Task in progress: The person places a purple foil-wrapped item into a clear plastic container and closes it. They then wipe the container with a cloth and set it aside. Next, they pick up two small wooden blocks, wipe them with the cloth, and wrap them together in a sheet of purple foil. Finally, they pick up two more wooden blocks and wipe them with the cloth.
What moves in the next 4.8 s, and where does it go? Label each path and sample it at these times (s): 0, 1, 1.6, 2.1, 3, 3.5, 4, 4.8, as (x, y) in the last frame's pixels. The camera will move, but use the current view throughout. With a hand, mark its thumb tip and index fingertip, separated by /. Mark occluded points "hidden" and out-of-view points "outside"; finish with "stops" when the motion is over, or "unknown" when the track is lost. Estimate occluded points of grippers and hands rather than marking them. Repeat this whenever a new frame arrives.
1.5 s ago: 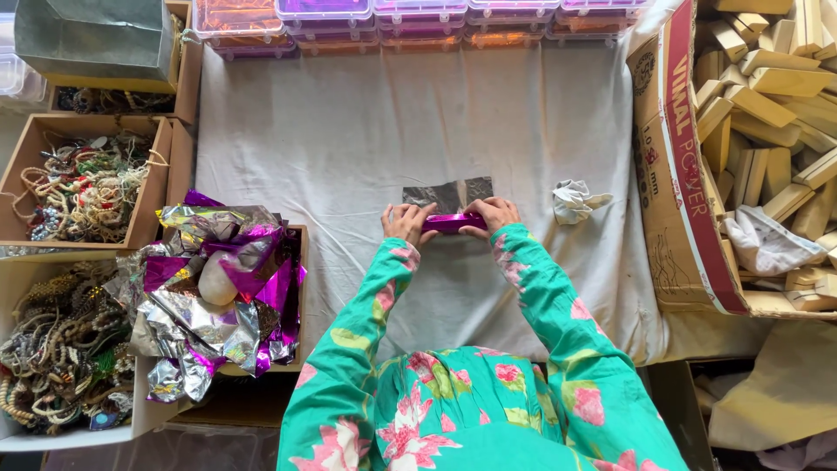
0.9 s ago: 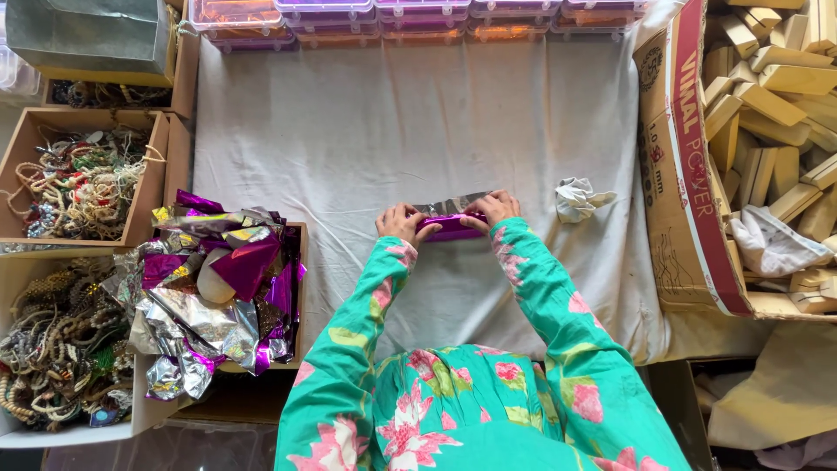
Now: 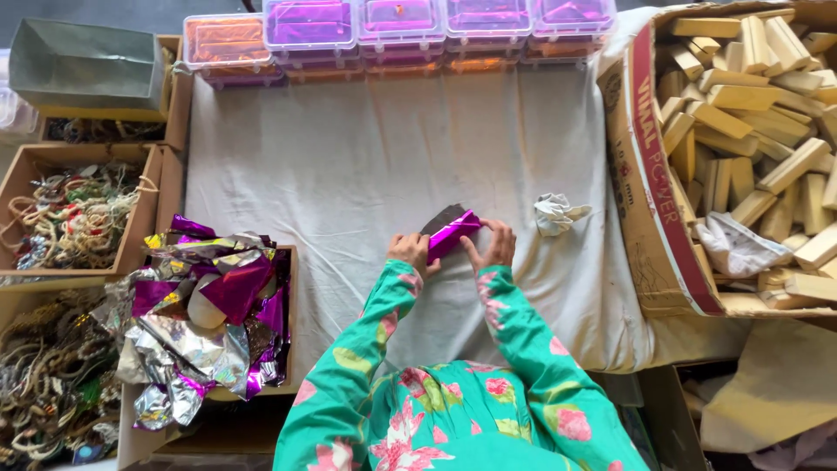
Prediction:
purple foil roll: (451, 235) (483, 252) (476, 253) (480, 254) (439, 230) (393, 192) (384, 189) (374, 194)
left hand: (438, 261)/(429, 239) (473, 284)/(448, 240) (468, 279)/(457, 262) (448, 285)/(437, 270) (442, 257)/(426, 242) (395, 209)/(376, 200) (373, 198)/(363, 198) (430, 267)/(427, 254)
right hand: (461, 237)/(484, 219) (472, 254)/(469, 245) (483, 248)/(475, 239) (499, 237)/(501, 231) (481, 241)/(488, 225) (480, 248)/(482, 235) (481, 247)/(483, 234) (472, 243)/(475, 232)

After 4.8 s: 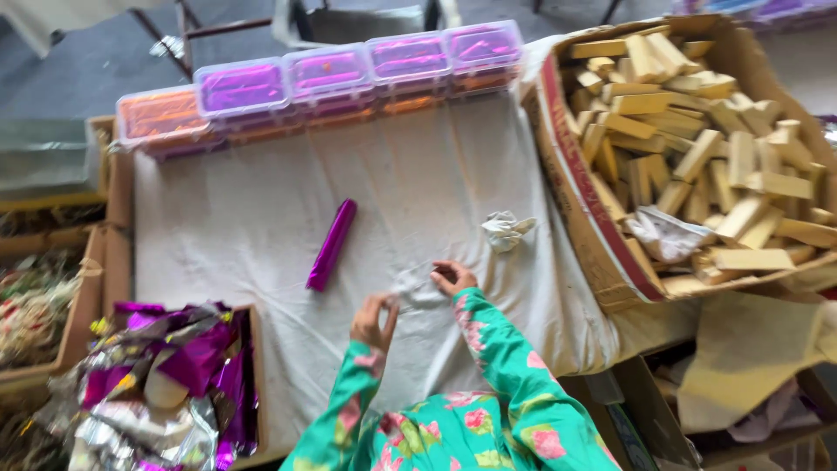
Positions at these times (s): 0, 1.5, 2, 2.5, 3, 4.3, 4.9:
small crumpled white cloth: (505, 230) (444, 285) (448, 283) (450, 287) (448, 287) (440, 293) (442, 294)
larger stained white rag: (667, 235) (667, 235) (667, 235) (667, 235) (667, 235) (639, 231) (702, 234)
small grooved wooden block: (752, 259) (752, 259) (680, 255) (758, 208) (750, 209) (446, 263) (446, 263)
left hand: (393, 304)/(388, 291) (432, 290)/(432, 285) (436, 292)/(437, 289) (437, 292)/(439, 290) (439, 295)/(440, 291) (442, 299)/(445, 297) (441, 302)/(445, 301)
right hand: (432, 274)/(434, 263) (759, 239)/(779, 220) (674, 272)/(695, 264) (746, 226)/(764, 209) (709, 233)/(743, 202) (650, 248)/(647, 231) (664, 267)/(665, 256)

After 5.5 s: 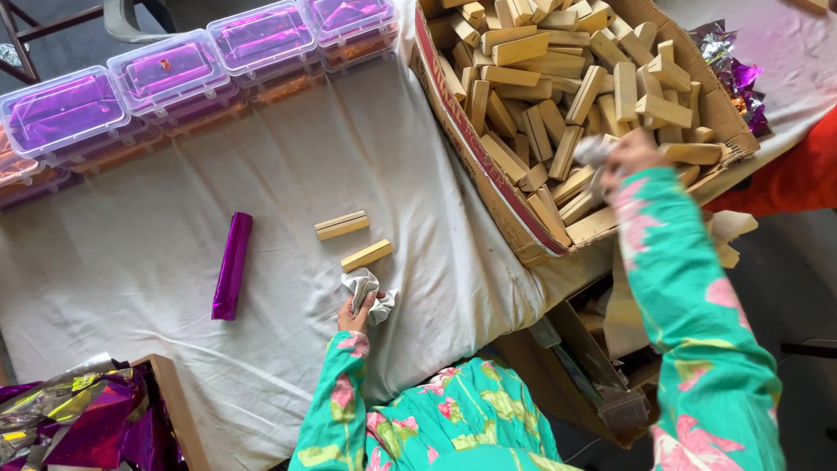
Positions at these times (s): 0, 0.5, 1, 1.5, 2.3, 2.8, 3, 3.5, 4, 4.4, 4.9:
small crumpled white cloth: (368, 293) (365, 292) (368, 291) (367, 292) (386, 282) (409, 254) (409, 248) (360, 260) (367, 244) stops
larger stained white rag: (598, 157) (627, 144) (592, 165) (594, 216) (596, 308) stops
small grooved wooden block: (366, 255) (366, 255) (366, 255) (366, 255) (366, 255) (365, 258) (367, 250) (355, 270) (359, 265) stops
left hand: (372, 293)/(374, 289) (370, 292)/(371, 287) (372, 292)/(373, 287) (371, 290)/(374, 284) (386, 291)/(386, 286) (360, 273)/(349, 258) (361, 269)/(350, 256) (343, 274)/(351, 269) stops
right hand: (602, 185)/(590, 168) (659, 133)/(671, 134) (610, 166)/(616, 137) unknown

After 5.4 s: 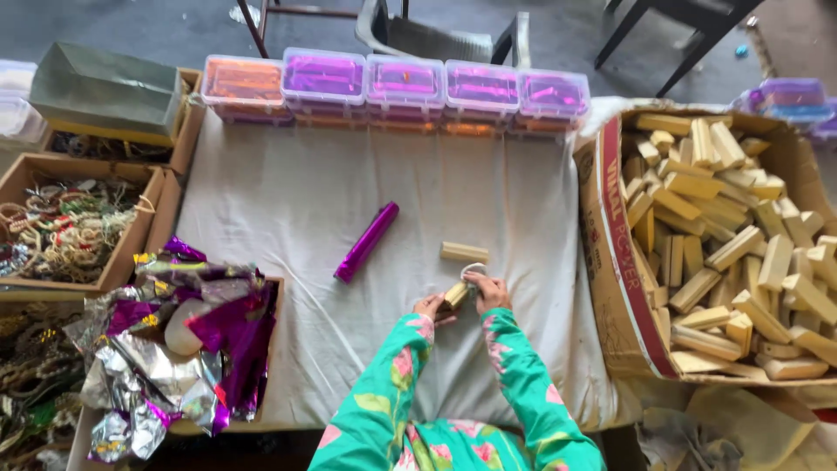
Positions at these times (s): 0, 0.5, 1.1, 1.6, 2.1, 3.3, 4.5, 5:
small crumpled white cloth: (473, 273) (475, 276) (462, 288) (464, 281) (457, 287) (484, 273) (470, 280) (467, 282)

